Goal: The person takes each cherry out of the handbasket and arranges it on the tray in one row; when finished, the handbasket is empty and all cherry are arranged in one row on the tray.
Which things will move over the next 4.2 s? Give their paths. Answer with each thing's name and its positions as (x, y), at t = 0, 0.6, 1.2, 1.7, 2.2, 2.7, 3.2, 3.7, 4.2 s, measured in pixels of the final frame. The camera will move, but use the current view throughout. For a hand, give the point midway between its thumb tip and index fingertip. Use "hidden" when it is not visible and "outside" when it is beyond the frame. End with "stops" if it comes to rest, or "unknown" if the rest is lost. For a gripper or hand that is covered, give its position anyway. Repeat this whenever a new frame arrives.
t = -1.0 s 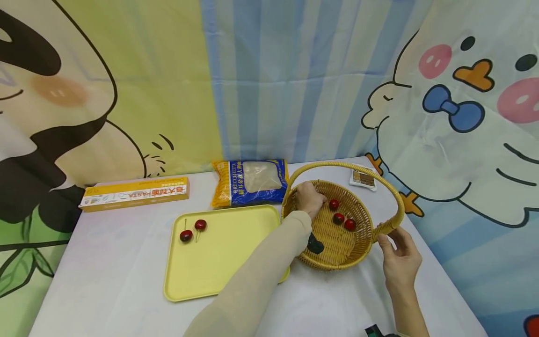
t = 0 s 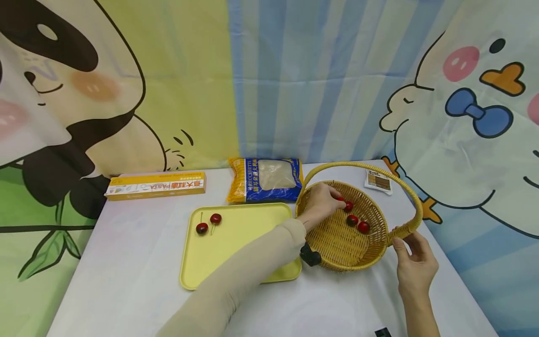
red cherry: (340, 200) (329, 212) (306, 217) (277, 217) (248, 215) (237, 216) (232, 217) stops
left hand: (343, 202) (331, 212) (308, 218) (278, 218) (247, 217) (235, 217) (231, 218) stops

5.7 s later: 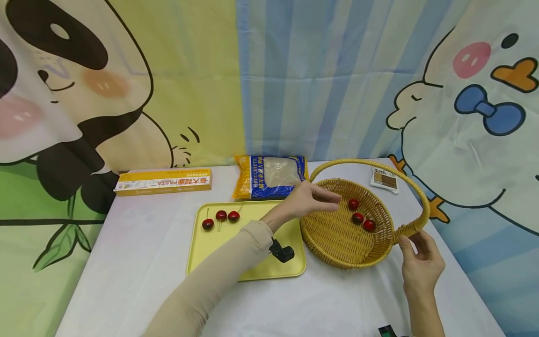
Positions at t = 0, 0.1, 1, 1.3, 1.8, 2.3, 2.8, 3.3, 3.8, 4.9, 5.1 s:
left hand: (339, 204) (344, 205) (358, 194) (356, 197) (358, 207) (357, 215) (357, 218) (358, 219) (359, 219) (364, 217) (357, 219)

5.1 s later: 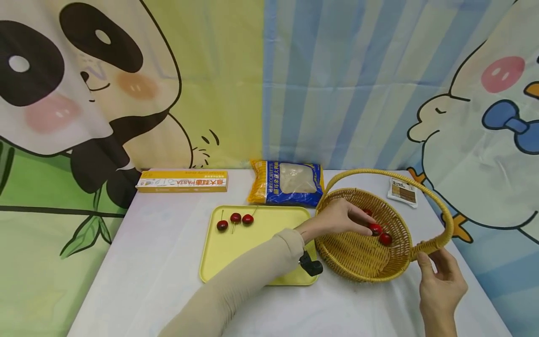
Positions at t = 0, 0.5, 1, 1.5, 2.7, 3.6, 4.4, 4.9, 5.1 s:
red cherry: (375, 229) (349, 232) (319, 230) (283, 224) (262, 221) hidden (262, 225) stops
left hand: (373, 231) (347, 234) (316, 232) (280, 225) (260, 217) (312, 216) (374, 219) (370, 213) (368, 214)

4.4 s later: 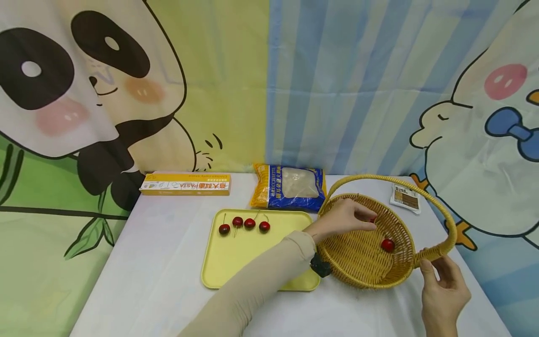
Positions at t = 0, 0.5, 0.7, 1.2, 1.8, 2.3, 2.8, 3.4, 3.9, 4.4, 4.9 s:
left hand: (376, 224) (372, 218) (370, 219) (370, 223) (372, 226) (372, 225) (374, 224) (375, 222) (374, 219) (368, 224) (364, 229)

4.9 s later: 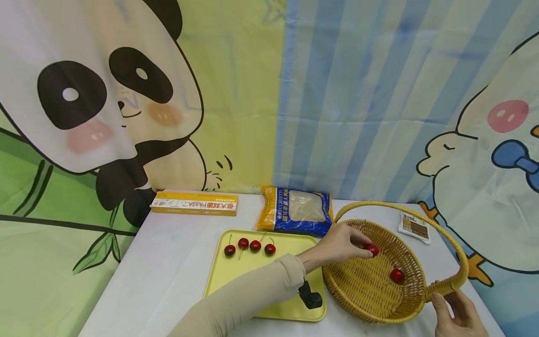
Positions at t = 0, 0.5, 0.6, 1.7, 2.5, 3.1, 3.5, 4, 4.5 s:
red cherry: (371, 250) (344, 248) (341, 248) (291, 243) (287, 248) stops
left hand: (372, 253) (345, 251) (340, 250) (290, 245) (288, 242) (327, 240) (348, 245) (376, 255) (397, 258)

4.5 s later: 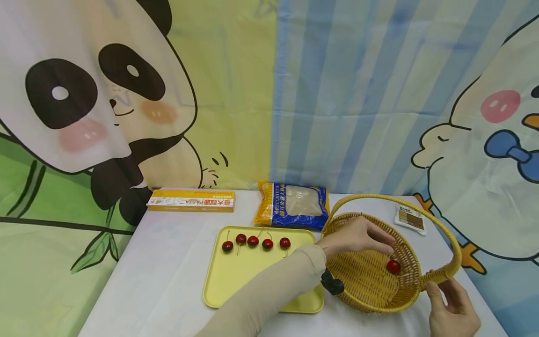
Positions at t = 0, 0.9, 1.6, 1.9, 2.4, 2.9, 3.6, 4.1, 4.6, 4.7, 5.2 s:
red cherry: (393, 267) (393, 267) (393, 266) (394, 267) (395, 268) (395, 267) (392, 245) (378, 239) (353, 237) (343, 235) (312, 231)
left hand: (392, 250) (390, 254) (392, 263) (395, 266) (397, 268) (396, 267) (392, 244) (378, 240) (350, 237) (341, 234) (310, 230)

